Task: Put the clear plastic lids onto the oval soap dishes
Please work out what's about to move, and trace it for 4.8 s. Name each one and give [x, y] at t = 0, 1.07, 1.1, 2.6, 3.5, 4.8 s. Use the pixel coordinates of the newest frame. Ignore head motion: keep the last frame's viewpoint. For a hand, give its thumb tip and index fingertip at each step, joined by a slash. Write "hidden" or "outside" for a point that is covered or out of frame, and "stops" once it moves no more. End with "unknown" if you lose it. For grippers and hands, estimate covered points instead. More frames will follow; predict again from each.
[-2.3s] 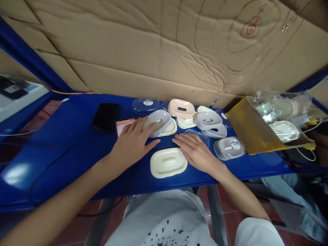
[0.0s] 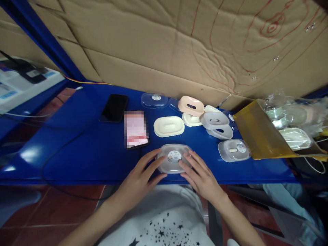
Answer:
grey slotted soap dish insert: [174, 160] [205, 140] stops
clear plastic lid: [174, 157] [206, 138] stops
cream soap dish base: [169, 126] [173, 133] [172, 133] [167, 149] hidden hidden
grey slotted soap dish insert: [215, 120] [211, 120] [211, 120] [173, 136] [169, 136] [168, 133]
clear plastic lid: [173, 104] [173, 104] [173, 104] [173, 104] [172, 103] [168, 131]
peach slotted soap dish insert: [191, 106] [191, 106] [191, 106] [191, 106] [185, 106] [202, 109]
left hand: [164, 173]/[165, 158] [161, 143]/[164, 145] [161, 143]/[164, 145] [159, 146]/[164, 141] [159, 145]/[169, 127] [159, 141]/[164, 116]
right hand: [184, 173]/[178, 162] [213, 125]/[208, 118] [213, 125]/[208, 118] [182, 148]/[170, 142] [189, 114]/[186, 110] [175, 138]/[168, 129]

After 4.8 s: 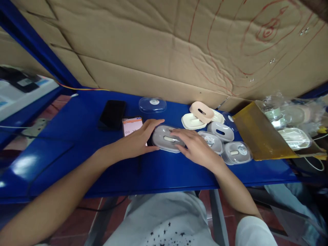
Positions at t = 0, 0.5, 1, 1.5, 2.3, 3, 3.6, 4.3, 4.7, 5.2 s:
grey slotted soap dish insert: [168, 139] [167, 139] [165, 136] [165, 132] [161, 121] [160, 119] stops
clear plastic lid: [169, 137] [168, 136] [166, 133] [165, 129] [162, 118] [160, 116] stops
cream soap dish base: [193, 122] [193, 122] [193, 122] [193, 122] [185, 137] [176, 147] [174, 151] hidden hidden hidden
peach slotted soap dish insert: [202, 111] [202, 111] [202, 111] [202, 111] [202, 111] [198, 116] [175, 137] [174, 143] [174, 143] [176, 146]
left hand: [159, 148]/[164, 122] [156, 144]/[164, 129] [156, 143]/[163, 126] [157, 137]/[164, 124] [155, 129]/[156, 117] [165, 157]/[171, 157] [164, 148]/[172, 137] [164, 149]/[170, 141] [164, 149]/[169, 142] [166, 153]/[172, 144]
right hand: [175, 143]/[168, 135] [172, 149]/[165, 142] [170, 149]/[161, 139] [172, 142]/[164, 126] [168, 146]/[165, 138] [200, 128]/[197, 118] [182, 149]/[170, 145] [224, 135]/[221, 126] [218, 123]/[214, 118] [218, 124]/[224, 117]

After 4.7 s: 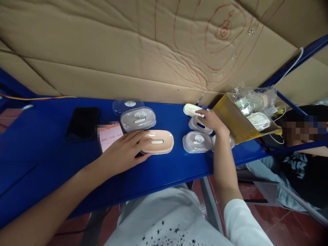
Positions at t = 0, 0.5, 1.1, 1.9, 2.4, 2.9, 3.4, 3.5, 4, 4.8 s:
grey slotted soap dish insert: [197, 143] [197, 143] [197, 143] [197, 143] [197, 143] [197, 143] [197, 143] [197, 143] [197, 143] [182, 124]
clear plastic lid: [198, 141] [198, 141] [198, 141] [198, 141] [198, 141] [198, 141] [198, 141] [198, 141] [198, 141] [183, 122]
peach slotted soap dish insert: [157, 142] [160, 145] [160, 144] [160, 144] [161, 142] [170, 130] [163, 134] [163, 135] [157, 135] [157, 135]
clear plastic lid: [207, 111] [206, 110] [167, 126] [159, 140] [160, 140] [171, 127] [163, 132] [162, 132] [157, 134] [157, 134]
clear plastic lid: [128, 106] [128, 106] [128, 106] [128, 106] [128, 106] [128, 106] [129, 103] [124, 102] [156, 123] [170, 147]
left hand: [148, 150]/[153, 142] [150, 153]/[156, 144] [152, 154]/[152, 127] [151, 152]/[154, 133] [152, 150]/[160, 139] [125, 118]/[132, 112] [133, 110]/[128, 99] [130, 108]/[124, 96] [154, 136]/[154, 118] [166, 161]/[165, 139]
right hand: [199, 117]/[194, 112] [199, 118]/[204, 110] [178, 140]/[175, 126] [169, 154]/[160, 135] [169, 155]/[158, 132] [186, 134]/[172, 124] [174, 133]/[162, 130] [177, 131]/[167, 128] [206, 119]/[199, 115] [186, 126]/[185, 119]

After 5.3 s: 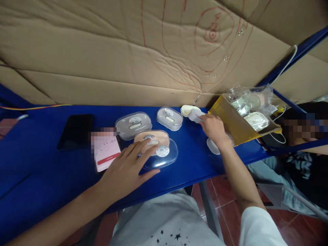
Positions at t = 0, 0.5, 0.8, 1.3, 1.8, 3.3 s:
clear plastic lid: [160, 153] [157, 151] [156, 151] [156, 151] [156, 150] [179, 169]
grey slotted soap dish insert: [196, 115] [190, 111] [189, 124] [192, 122] [185, 133] [179, 173]
cream soap dish base: [187, 111] [189, 116] [189, 130] [191, 130] [183, 141] hidden
left hand: [156, 166]/[158, 146] [153, 165]/[155, 145] [153, 164]/[155, 145] [153, 163]/[155, 145] [153, 164]/[154, 144] [178, 188]/[176, 164]
right hand: [200, 122]/[199, 120] [191, 120]/[189, 115] [194, 133]/[189, 127] [201, 128]/[193, 126] [191, 142]/[184, 135] [191, 180]/[189, 164]

